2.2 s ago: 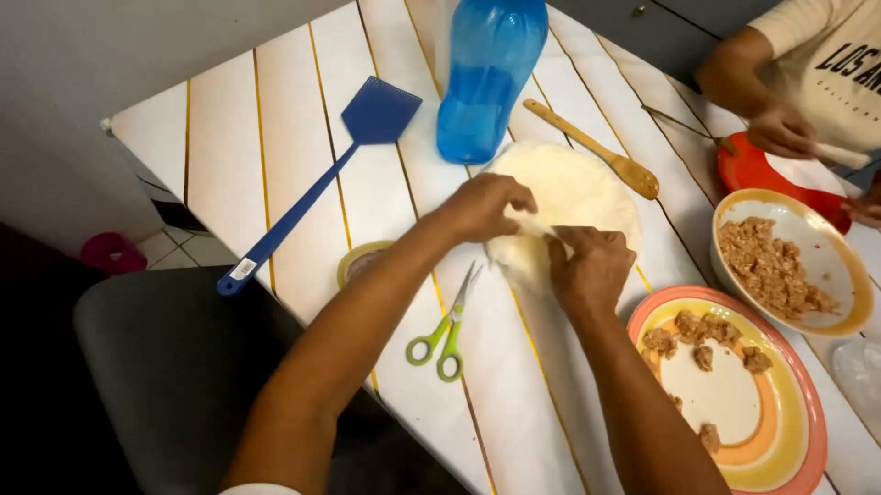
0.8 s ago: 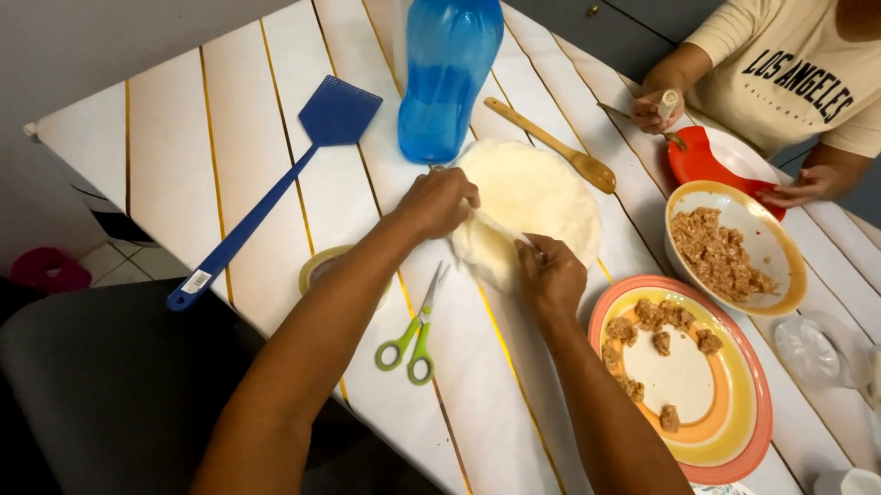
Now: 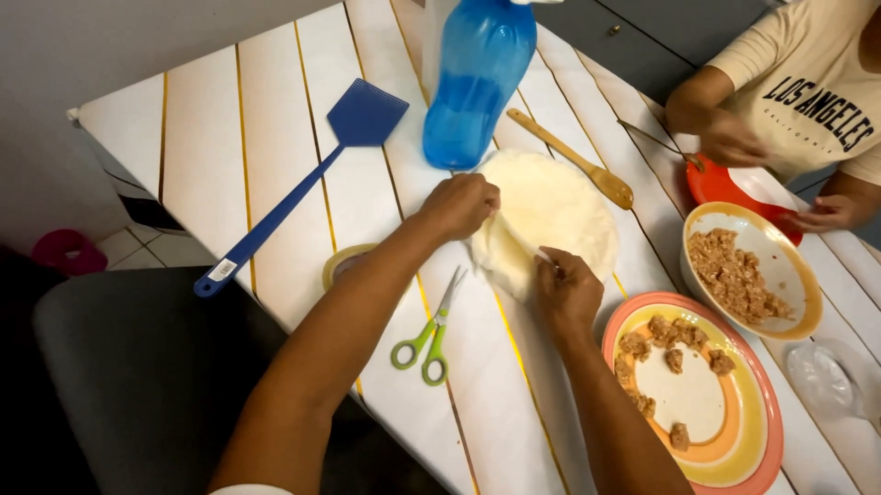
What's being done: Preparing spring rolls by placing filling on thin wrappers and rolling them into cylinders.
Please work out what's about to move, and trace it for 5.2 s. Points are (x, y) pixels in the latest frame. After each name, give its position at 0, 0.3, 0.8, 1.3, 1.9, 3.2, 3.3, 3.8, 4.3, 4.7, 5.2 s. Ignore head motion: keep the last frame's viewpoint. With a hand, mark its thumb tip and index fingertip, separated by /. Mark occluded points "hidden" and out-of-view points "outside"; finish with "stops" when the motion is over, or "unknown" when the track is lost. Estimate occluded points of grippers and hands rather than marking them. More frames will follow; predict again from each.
thin spring roll wrapper: (542, 220) (543, 219) (545, 219) (543, 218) (543, 208) (543, 224) (545, 224) (554, 232) (564, 233) (582, 229) (585, 228)
left hand: (490, 211)/(490, 216) (492, 207)/(493, 212) (510, 223)/(509, 221) (507, 220)/(507, 221) (516, 223)/(512, 223) (484, 252)/(500, 252) (482, 255)/(498, 255) (502, 292)/(520, 275) (504, 298)/(519, 276) (511, 297)/(525, 268) (536, 328)/(546, 291)
right hand: (543, 261)/(545, 253) (546, 255)/(551, 252) (541, 258)/(545, 255) (523, 244)/(537, 244) (512, 227)/(517, 227) (564, 235)/(562, 241) (567, 234)/(566, 240) (580, 231)/(578, 235) (608, 224)/(604, 231) (635, 228)/(632, 236) (638, 219)/(639, 227)

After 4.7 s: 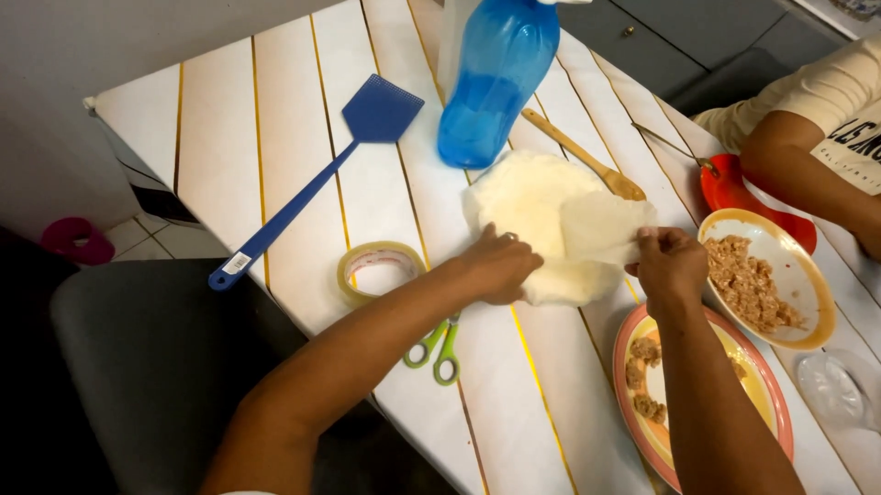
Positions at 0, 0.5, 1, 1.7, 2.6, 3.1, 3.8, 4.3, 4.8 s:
thin spring roll wrapper: (595, 228) (598, 227) (609, 225) (632, 226) (614, 223) (612, 213) (667, 221) (722, 277) (774, 492)
left hand: (523, 295)/(537, 266) (547, 326)/(557, 289) (542, 330)/(543, 296) (552, 319)/(542, 289) (542, 263)/(558, 260) (541, 260)/(568, 249) (543, 260)/(569, 250) (629, 290)/(622, 225) (775, 442)/(751, 433)
right hand: (649, 229)/(645, 236) (653, 219)/(653, 227) (668, 221)/(668, 227) (697, 216)/(699, 227) (661, 213)/(665, 223) (662, 204)/(661, 203) (710, 211)/(713, 224) (780, 277)/(785, 286) outside

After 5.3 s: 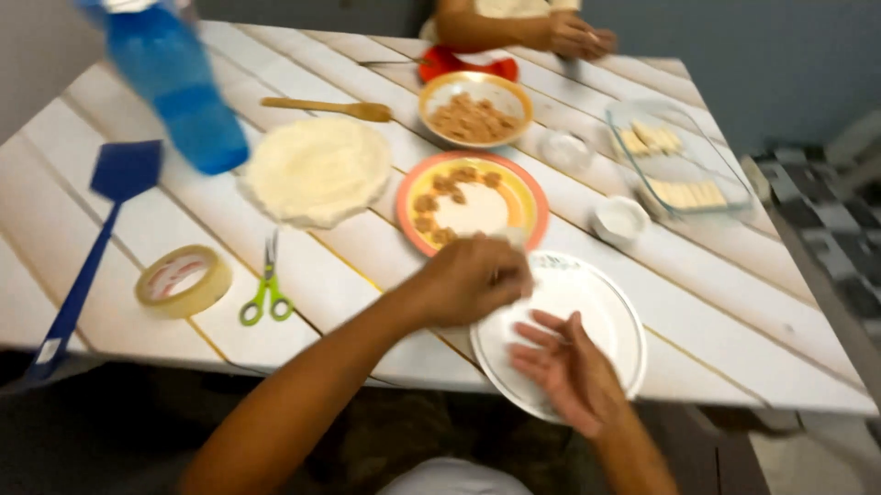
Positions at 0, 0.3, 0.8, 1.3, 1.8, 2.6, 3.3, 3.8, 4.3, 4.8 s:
thin spring roll wrapper: (515, 261) (490, 357) (538, 365) (558, 365) (565, 348) (570, 347) (571, 349) (573, 346) (579, 344) (570, 343)
left hand: (523, 288)/(523, 292) (546, 437)/(541, 433) (493, 349)/(481, 304) (531, 338)/(535, 310) (531, 319)/(544, 291) (524, 342)/(526, 324) (537, 343)/(543, 324) (527, 347)/(531, 325) (469, 310)/(474, 295) (448, 315)/(450, 297)
right hand: (576, 315)/(532, 318) (590, 331)/(512, 322) (571, 339)/(543, 307) (580, 357)/(577, 336) (615, 339)/(614, 304) (608, 319)/(610, 283) (597, 309)/(597, 281) (617, 319)/(619, 282) (630, 320)/(636, 294) (568, 273)/(575, 266)

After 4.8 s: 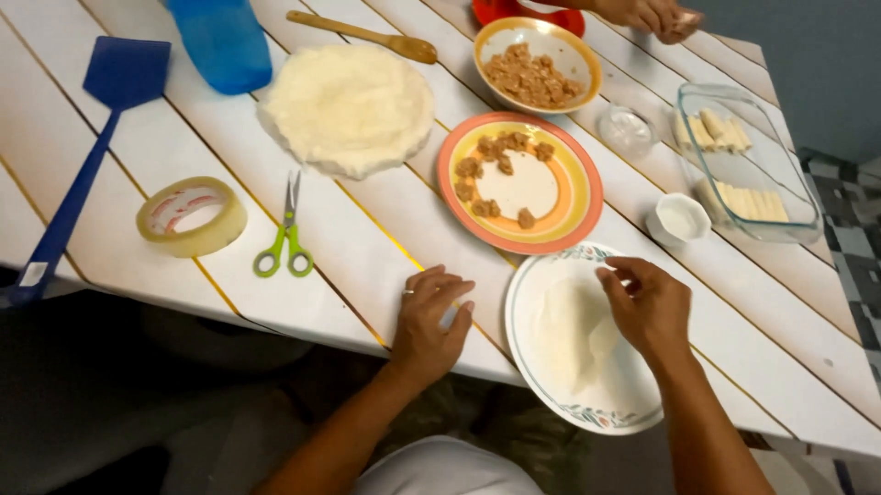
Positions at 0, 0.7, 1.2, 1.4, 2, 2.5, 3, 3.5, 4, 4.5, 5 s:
lump of meat filling: (526, 217) (526, 216) (544, 204) (606, 248) (585, 357) (581, 359) (590, 363) (591, 366) (586, 364) (586, 362) (595, 365)
left hand: (469, 304)/(474, 285) (469, 304)/(473, 286) (471, 298)/(475, 282) (474, 298)/(476, 280) (571, 344)/(587, 317) (575, 366)/(584, 345) (584, 367)/(587, 358) (592, 370)/(591, 358) (584, 368)/(584, 358) (576, 370)/(581, 348) (582, 370)/(583, 359)
right hand: (603, 272)/(610, 264) (526, 223)/(544, 211) (542, 201)/(542, 198) (623, 234)/(621, 234) (591, 369)/(596, 343) (600, 368)/(596, 356) (611, 374)/(601, 360) (607, 372)/(604, 365) (601, 372)/(600, 360) (607, 378)/(613, 365) (612, 382)/(619, 363)

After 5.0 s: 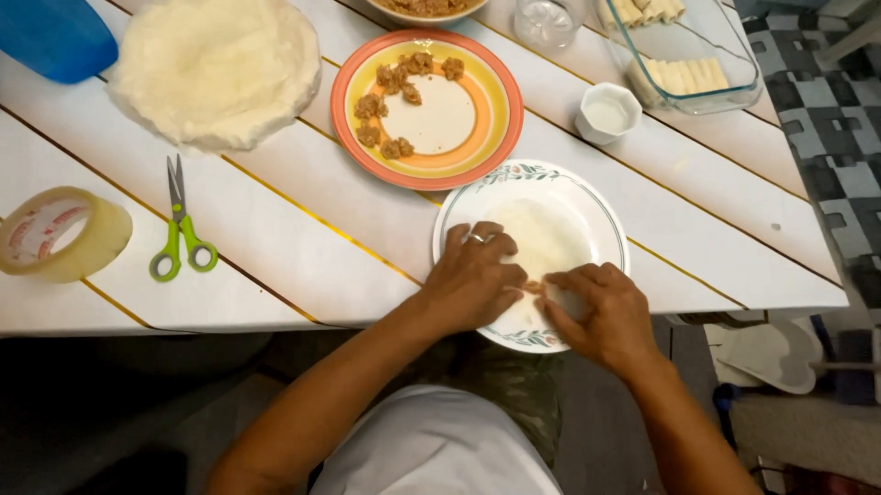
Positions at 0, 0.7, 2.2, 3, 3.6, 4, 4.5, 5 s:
small piece of meat filling: (402, 147) (402, 147) (402, 147) (403, 147) (429, 155) (436, 158) (435, 153) (434, 149)
left hand: (516, 297)/(515, 286) (505, 294)/(508, 279) (455, 278)/(454, 261) (444, 268)/(440, 250) (404, 222)/(402, 206) (420, 156)/(418, 150) (420, 157)/(422, 148) (423, 159)/(426, 142)
right hand: (545, 302)/(549, 282) (533, 303)/(536, 276) (477, 159)/(481, 145) (395, 143)/(410, 154) (426, 157)/(426, 149) (431, 157)/(429, 156) (438, 150)/(434, 142) (434, 149)/(430, 137)

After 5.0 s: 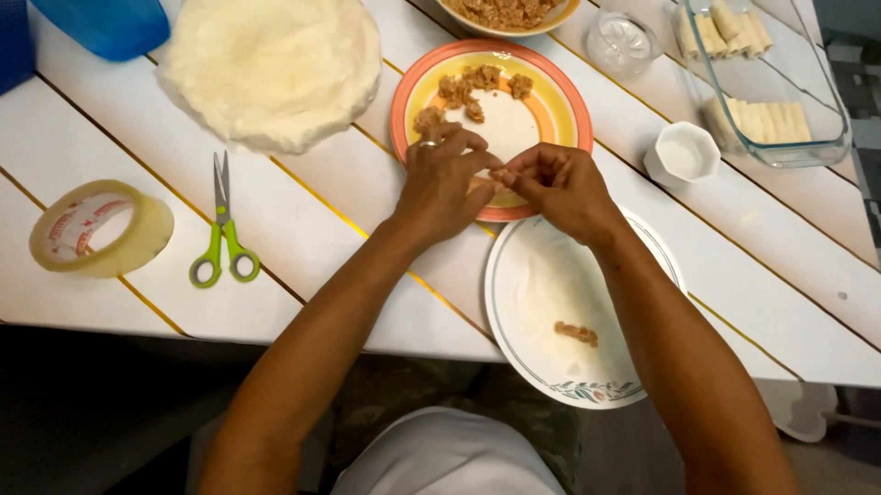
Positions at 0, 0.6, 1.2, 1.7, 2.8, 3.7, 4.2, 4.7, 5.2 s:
small piece of meat filling: (498, 175) (499, 179) (504, 183) (496, 186) (547, 201) (574, 251) (588, 324) (607, 336) (601, 339)
left hand: (490, 190)/(497, 172) (489, 192)/(497, 176) (473, 184)/(476, 179) (486, 192)/(490, 185) (474, 175)/(476, 175) (520, 239)/(537, 207) (588, 334)/(602, 314) (596, 339)/(604, 335) (562, 333)/(563, 334)
right hand: (507, 183)/(504, 170) (505, 184)/(504, 175) (512, 188)/(511, 182) (503, 195)/(500, 186) (554, 206)/(554, 192) (572, 259)/(577, 246) (591, 335)/(591, 322) (618, 347)/(613, 334) (626, 356)/(620, 341)

